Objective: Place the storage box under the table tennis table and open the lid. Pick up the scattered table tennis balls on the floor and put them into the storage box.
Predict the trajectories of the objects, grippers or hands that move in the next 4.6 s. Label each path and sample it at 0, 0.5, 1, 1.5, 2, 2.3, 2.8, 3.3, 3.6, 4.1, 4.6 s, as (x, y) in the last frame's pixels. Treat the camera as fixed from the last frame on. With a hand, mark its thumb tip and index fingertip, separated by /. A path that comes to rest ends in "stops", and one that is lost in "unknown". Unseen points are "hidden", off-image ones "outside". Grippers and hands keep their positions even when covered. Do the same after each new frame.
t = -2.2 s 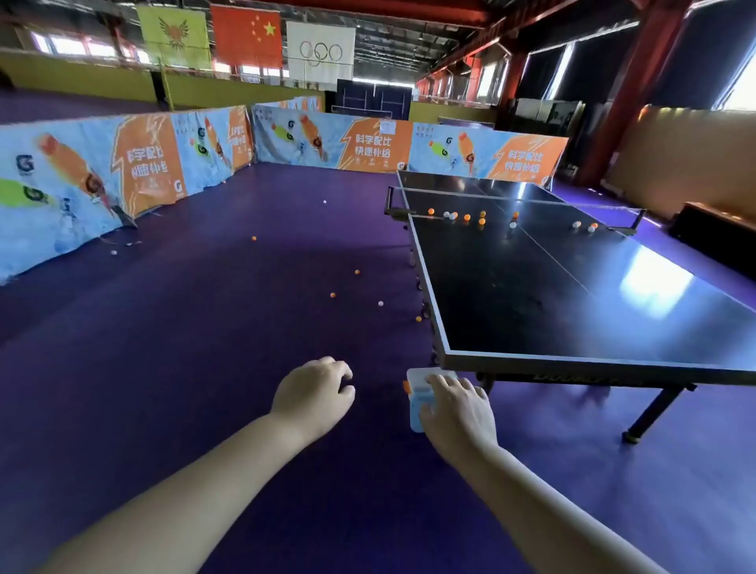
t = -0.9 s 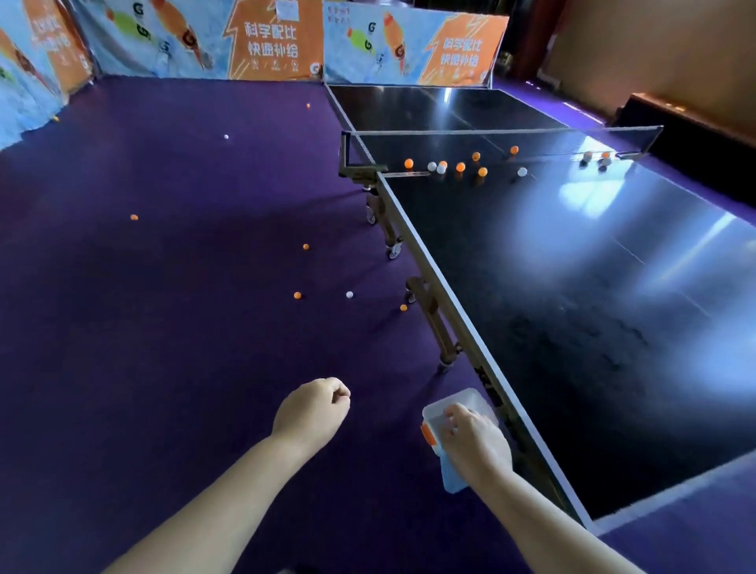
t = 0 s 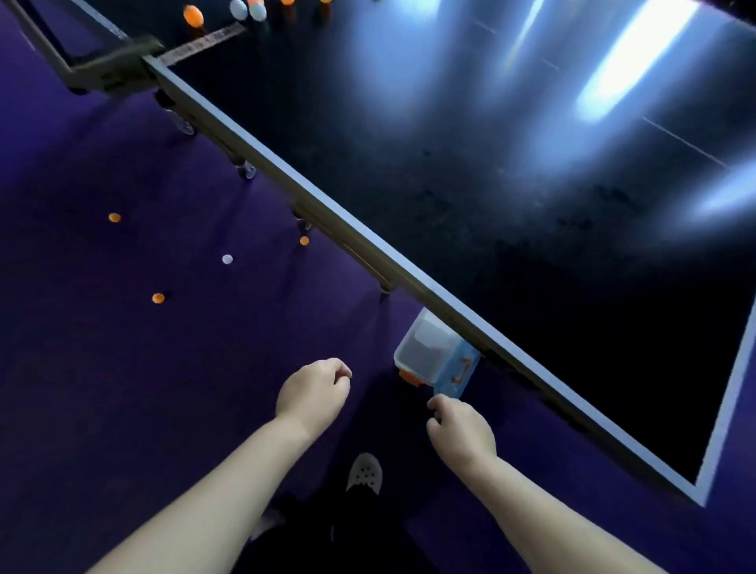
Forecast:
translucent storage box with orange latches: (425, 347) (425, 347) (425, 347) (423, 351) (379, 352) (363, 350) (306, 326) (198, 304) (152, 294) (150, 284) (156, 271)
blue lid with orange handle: (458, 369) (458, 369) (458, 369) (456, 368) (439, 377) (433, 373) (433, 373) hidden hidden hidden hidden
left hand: (339, 371)/(350, 370) (349, 355)/(356, 353) (389, 365)/(395, 358) (395, 359)/(392, 357) (351, 356)/(349, 355) (335, 356)/(334, 355) (277, 337)/(271, 341) (171, 324)/(168, 331) (133, 320)/(133, 327) (140, 310)/(142, 317) (150, 296)/(152, 301)
right hand: (435, 412)/(427, 396) (395, 395)/(392, 391) (424, 391)/(437, 387) (432, 391)/(437, 393) (407, 389)/(414, 392) (399, 373)/(398, 376) (330, 327)/(330, 329) (228, 299)/(227, 304) (197, 271)/(197, 279) (215, 262)/(215, 262) (217, 256)/(214, 256)

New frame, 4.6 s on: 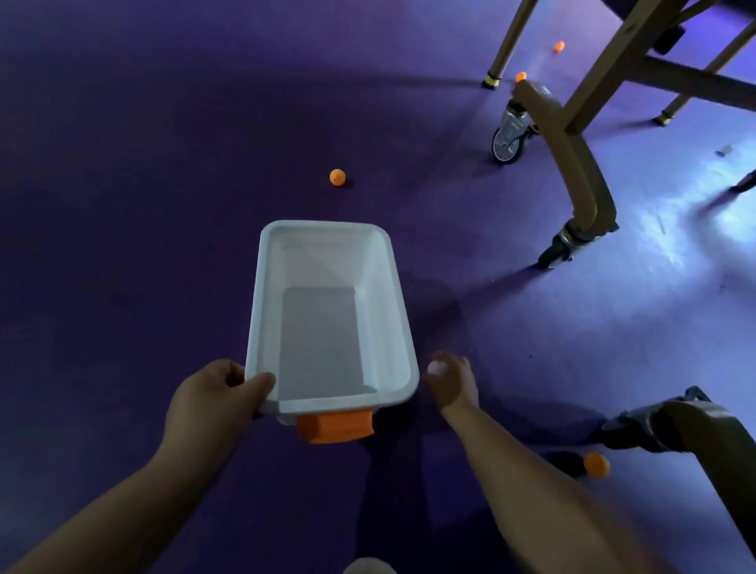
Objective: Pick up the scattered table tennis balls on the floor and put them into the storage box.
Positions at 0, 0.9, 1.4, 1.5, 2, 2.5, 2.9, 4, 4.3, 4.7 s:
translucent storage box with orange latches: (331, 322) (433, 348) (426, 348) (426, 348) (359, 292) (140, 286) (111, 303) (226, 104) (232, 107) (214, 89)
white table tennis ball: (437, 369) (408, 357) (423, 320) (426, 317) (379, 291) (157, 292) (135, 297) (250, 131) (258, 126) (244, 114)
orange table tennis ball: (597, 465) (570, 451) (555, 444) (534, 399) (370, 346) (181, 342) (152, 374) (257, 187) (258, 161) (241, 133)
orange table tennis ball: (280, 339) (280, 339) (280, 339) (280, 339) (280, 339) (280, 339) (289, 303) (256, 176) (260, 152) (244, 126)
left hand: (267, 373)/(258, 392) (374, 383)/(367, 392) (372, 367)/(359, 366) (371, 364)/(360, 372) (292, 317)/(280, 334) (63, 332)/(42, 356) (34, 352)/(9, 379) (171, 137)/(165, 149) (186, 138)/(183, 145) (170, 117)/(168, 122)
right hand: (439, 366)/(433, 358) (573, 454)/(582, 437) (547, 437)/(553, 439) (520, 397)/(533, 388) (452, 308)/(455, 299) (288, 313)/(291, 310) (271, 305)/(277, 297) (352, 161)/(343, 168) (333, 167)/(337, 166) (327, 166)/(324, 160)

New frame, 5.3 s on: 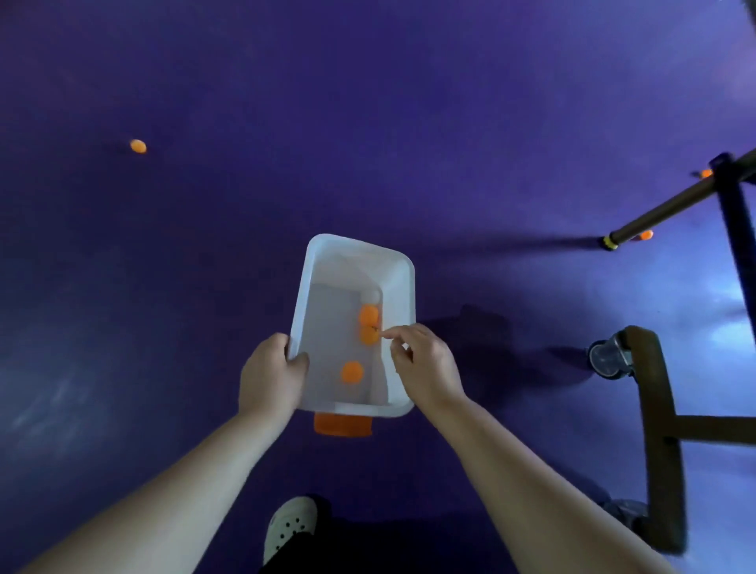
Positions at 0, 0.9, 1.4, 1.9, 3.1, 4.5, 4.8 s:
translucent storage box with orange latches: (353, 329) outside outside outside outside outside outside
white table tennis ball: (371, 296) outside outside outside outside outside outside
orange table tennis ball: (369, 335) outside outside outside outside outside outside
orange table tennis ball: (369, 315) outside outside outside outside outside outside
orange table tennis ball: (351, 373) outside outside outside outside outside outside
orange table tennis ball: (138, 146) (138, 146) (138, 146) (138, 146) (133, 145) outside outside
left hand: (297, 353)/(289, 365) outside outside outside outside outside outside
right hand: (397, 342)/(382, 332) outside outside outside (107, 129)/(114, 126) outside outside

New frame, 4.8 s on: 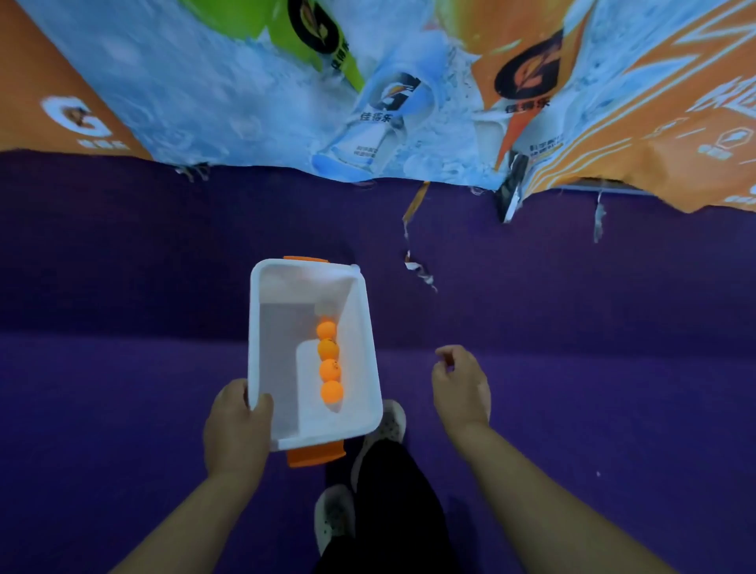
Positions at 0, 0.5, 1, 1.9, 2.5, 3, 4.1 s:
translucent storage box with orange latches: (314, 355) (268, 258) (266, 245) (317, 181) (642, 168) outside outside
white table tennis ball: (325, 310) (273, 222) (280, 222) (339, 149) (704, 136) outside outside
orange table tennis ball: (328, 350) (282, 251) (281, 243) (333, 181) (666, 185) outside outside
orange table tennis ball: (326, 330) (277, 237) (281, 232) (337, 165) (684, 161) outside outside
orange table tennis ball: (330, 370) (286, 264) (282, 253) (324, 196) (662, 127) outside outside
orange table tennis ball: (332, 392) (292, 287) (284, 268) (326, 227) (616, 226) outside outside
white table tennis ball: (354, 269) (354, 269) (354, 269) (295, 283) (488, 236) outside outside
left hand: (263, 391)/(262, 391) (234, 282)/(234, 284) (238, 258)/(239, 258) (265, 191)/(268, 197) (542, 146)/(538, 138) outside outside
right hand: (446, 360)/(437, 350) (375, 257)/(371, 250) (344, 265)/(346, 248) (354, 196)/(361, 187) outside outside outside

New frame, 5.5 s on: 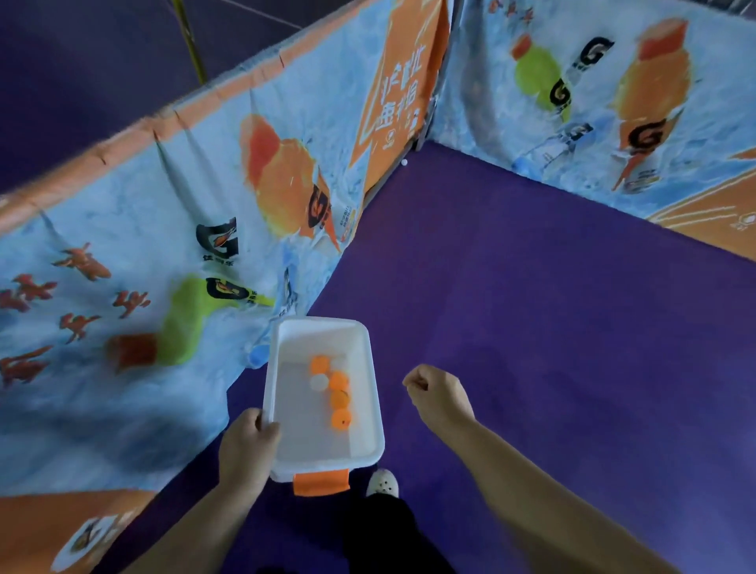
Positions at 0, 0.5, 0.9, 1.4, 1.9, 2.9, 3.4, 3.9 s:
translucent storage box with orange latches: (323, 400) (321, 296) (305, 268) (333, 282) (318, 346) (335, 305) (381, 210) (424, 136)
white table tennis ball: (339, 363) (321, 269) hidden hidden hidden hidden hidden hidden
orange table tennis ball: (339, 399) (333, 291) (315, 262) (335, 271) (321, 335) (337, 299) (385, 207) (427, 134)
orange table tennis ball: (338, 381) (326, 280) (306, 254) (325, 269) (313, 332) (330, 295) (379, 201) (423, 129)
orange table tennis ball: (319, 365) (307, 274) (288, 251) (312, 274) (303, 338) (319, 297) (367, 198) (413, 123)
orange table tennis ball: (340, 419) (340, 302) (324, 270) (346, 273) (329, 336) (345, 302) (380, 212) (420, 135)
white table tennis ball: (319, 382) (313, 286) (295, 261) (322, 277) (311, 340) (325, 301) (372, 204) (416, 129)
orange table tennis ball: (312, 321) (312, 321) (312, 321) (312, 321) (312, 321) (343, 293) (371, 199) (417, 129)
left hand: (278, 424)/(271, 436) (291, 326)/(293, 329) (289, 295)/(290, 302) (343, 304)/(349, 308) (324, 363)/(324, 366) (337, 326)/(337, 323) (375, 229)/(375, 233) (412, 146)/(412, 149)
right hand: (416, 385)/(405, 390) (394, 247)/(386, 252) (375, 210)/(370, 214) (368, 231)/(366, 239) (325, 305)/(321, 310) (340, 281)/(341, 284) (410, 186)/(409, 189) (464, 105)/(460, 109)

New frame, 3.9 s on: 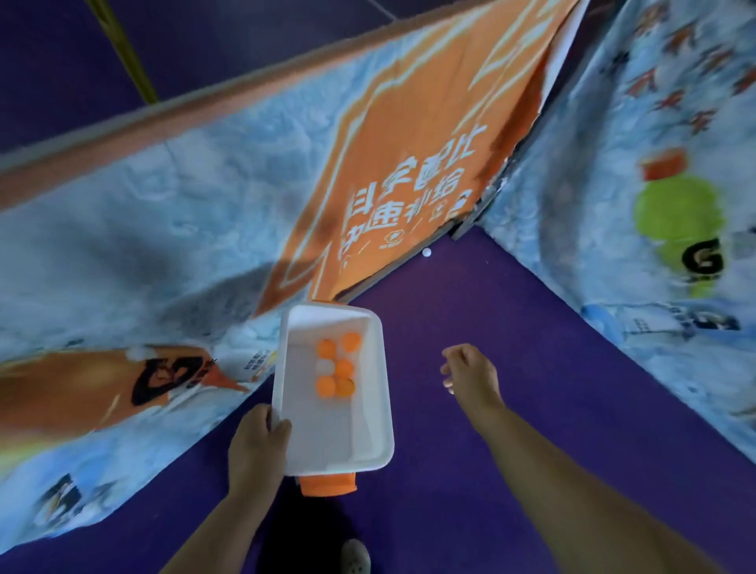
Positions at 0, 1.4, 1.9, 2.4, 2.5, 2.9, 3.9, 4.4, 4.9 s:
translucent storage box with orange latches: (332, 392) (437, 261) (414, 269) (417, 268) (424, 268) (476, 257) (702, 231) outside outside
orange table tennis ball: (344, 387) (446, 259) (422, 269) (422, 268) (428, 268) (482, 258) (711, 243) outside outside
orange table tennis ball: (344, 369) (447, 253) (426, 265) (426, 263) (431, 263) (487, 253) (724, 237) outside outside
orange table tennis ball: (326, 349) (442, 244) (425, 256) (425, 254) (430, 254) (485, 243) (725, 219) outside outside
orange table tennis ball: (326, 387) (439, 256) (417, 265) (417, 263) (422, 264) (474, 254) (696, 250) outside outside
white table tennis ball: (325, 367) (440, 250) (421, 260) (421, 258) (426, 259) (480, 248) (711, 224) outside outside
orange table tennis ball: (351, 342) (453, 243) (434, 258) (434, 256) (439, 256) (498, 244) outside outside outside
white table tennis ball: (426, 252) (426, 252) (426, 252) (439, 243) (447, 243) hidden hidden hidden outside
left hand: (283, 421)/(278, 431) (427, 253)/(411, 264) (398, 263)/(399, 261) (397, 262)/(395, 263) (404, 264)/(401, 265) (452, 254)/(450, 251) (648, 208)/(650, 196) outside outside
right hand: (454, 352)/(441, 358) (471, 239)/(468, 241) (434, 247)/(434, 243) (440, 242)/(440, 244) (446, 240)/(446, 242) (490, 247)/(495, 241) (724, 276)/(741, 275) outside outside

